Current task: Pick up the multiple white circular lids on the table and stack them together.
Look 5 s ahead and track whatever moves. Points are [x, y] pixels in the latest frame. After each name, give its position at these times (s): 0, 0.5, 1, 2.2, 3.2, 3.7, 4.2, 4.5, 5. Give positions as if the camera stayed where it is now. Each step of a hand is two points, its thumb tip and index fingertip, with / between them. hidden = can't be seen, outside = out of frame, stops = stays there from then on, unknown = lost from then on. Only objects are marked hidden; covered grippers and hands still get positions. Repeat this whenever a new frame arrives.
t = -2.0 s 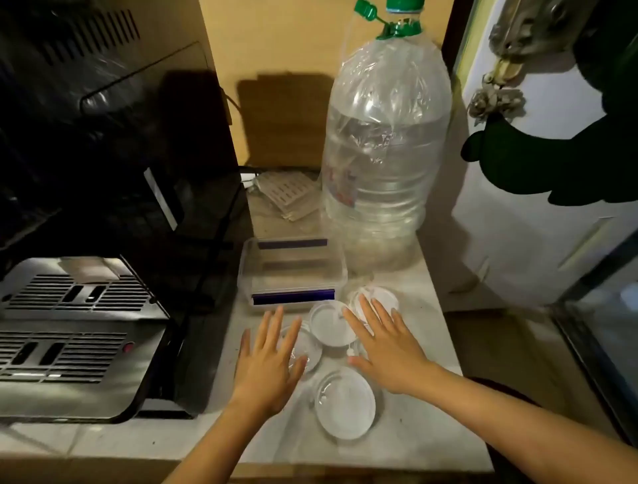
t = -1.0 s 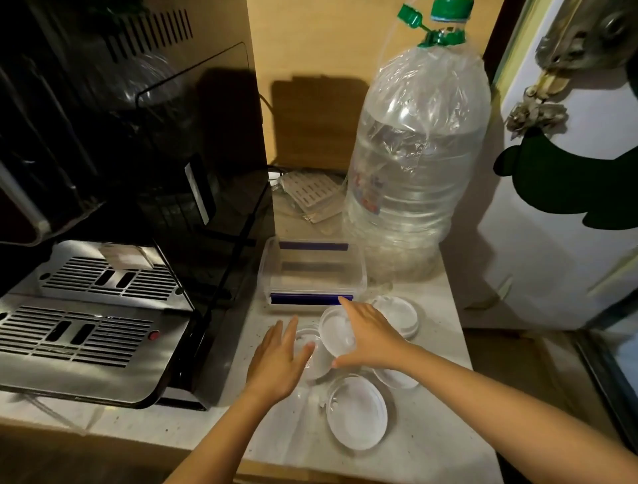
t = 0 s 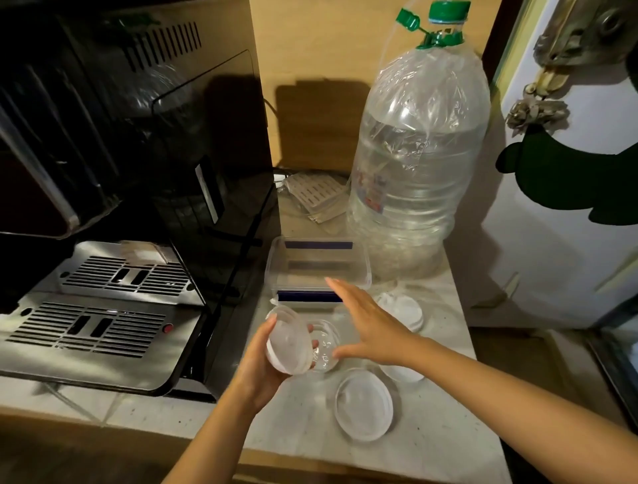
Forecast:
white round lid: [289, 341] [264, 354] [267, 347] [300, 324] hidden hidden hidden hidden hidden
white round lid: [320, 346] [311, 348] [322, 335] [312, 322] [300, 373] [298, 375] [307, 355] hidden hidden
white round lid: [363, 404] [363, 404] [363, 404] [363, 404] [357, 411] [358, 408] [336, 344] [323, 344] [322, 338]
left hand: [284, 309]/[306, 311] [259, 330]/[272, 325] [261, 325]/[275, 316] [305, 318]/[325, 302] [300, 364]/[311, 351] [297, 366]/[311, 351] [302, 348]/[330, 329] [302, 344]/[334, 329] [314, 339]/[336, 319]
right hand: [325, 353]/[323, 274] [304, 379]/[310, 312] [313, 365]/[321, 302] [298, 357]/[303, 279] [362, 444]/[342, 362] [356, 443]/[344, 359] [321, 385]/[328, 302] [306, 385]/[311, 303] [303, 369]/[313, 300]

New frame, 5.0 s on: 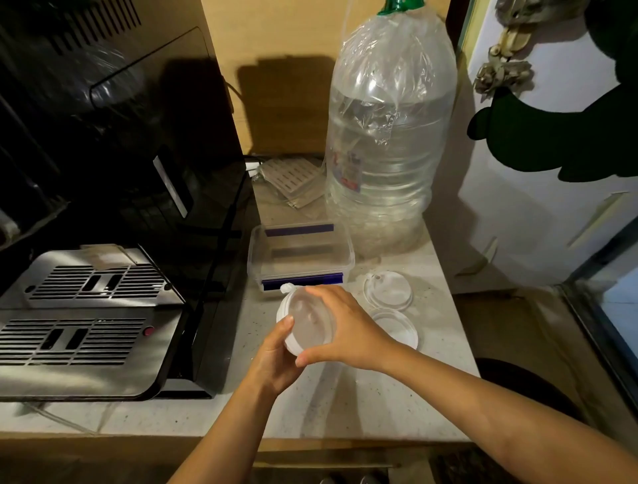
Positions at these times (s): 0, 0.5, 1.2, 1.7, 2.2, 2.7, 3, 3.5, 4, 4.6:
white round lid: [308, 322] [314, 320] [325, 314] [335, 301] hidden hidden hidden hidden hidden hidden
white round lid: [394, 331] [394, 331] [384, 332] [368, 294] [353, 286] [355, 285] [353, 290] [344, 293] [331, 296] [330, 297]
left hand: [298, 324]/[320, 302] [308, 320]/[324, 302] [321, 309]/[332, 300] [334, 295]/[348, 288] [356, 285]/[365, 272] [366, 287]/[368, 269] [365, 292]/[355, 272] [350, 289]/[352, 280] [334, 291]/[335, 286] [331, 290]/[332, 285]
right hand: [292, 355]/[296, 285] [327, 340]/[337, 282] [377, 359]/[383, 310] [352, 317]/[368, 270] [334, 298]/[352, 262] [335, 296]/[351, 254] [334, 299]/[346, 258] [348, 309]/[348, 269] [371, 313]/[389, 265] [374, 304]/[387, 267]

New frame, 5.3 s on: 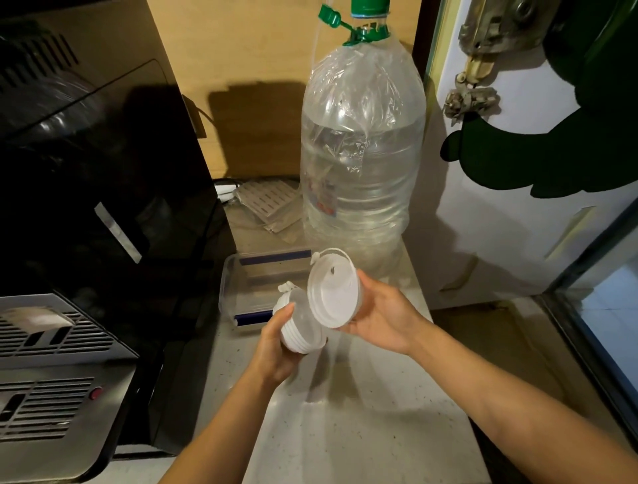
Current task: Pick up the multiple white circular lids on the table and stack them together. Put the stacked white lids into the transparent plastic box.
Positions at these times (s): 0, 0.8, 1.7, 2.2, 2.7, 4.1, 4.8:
white round lid: hidden hidden hidden hidden hidden [306, 243] [284, 243]
white round lid: [334, 288] [320, 296] [311, 295] [319, 298] [325, 285] [306, 258] [285, 253]
left hand: [303, 309]/[312, 297] [298, 305]/[318, 287] [303, 303]/[328, 280] [310, 295]/[328, 281] [308, 274]/[311, 276] [290, 254]/[287, 242] [282, 262]/[271, 236]
right hand: [350, 267]/[323, 267] [330, 286]/[320, 278] [321, 289]/[310, 279] [321, 296]/[314, 284] [341, 285]/[336, 280] [325, 277]/[307, 239] [294, 253]/[289, 237]

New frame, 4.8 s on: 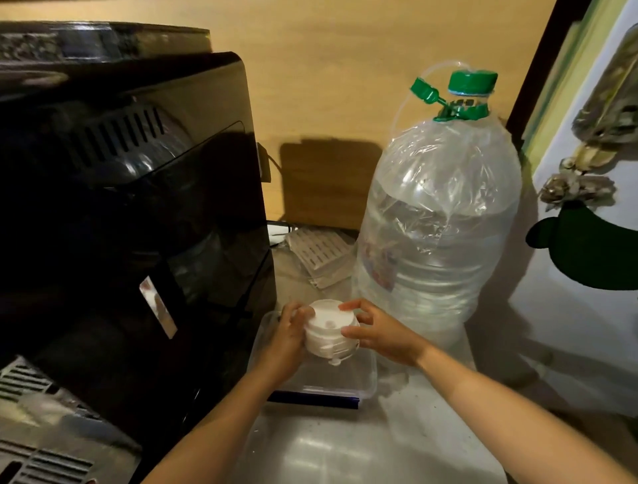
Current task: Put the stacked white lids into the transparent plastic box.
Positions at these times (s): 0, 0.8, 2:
white round lid: [330, 317] [319, 347] [320, 359]
white round lid: [331, 341] [319, 364] [320, 373]
left hand: [324, 338]/[317, 306] [320, 375]/[312, 328] [311, 355]/[299, 300]
right hand: [340, 333]/[336, 311] [325, 368]/[322, 323] [333, 351]/[334, 304]

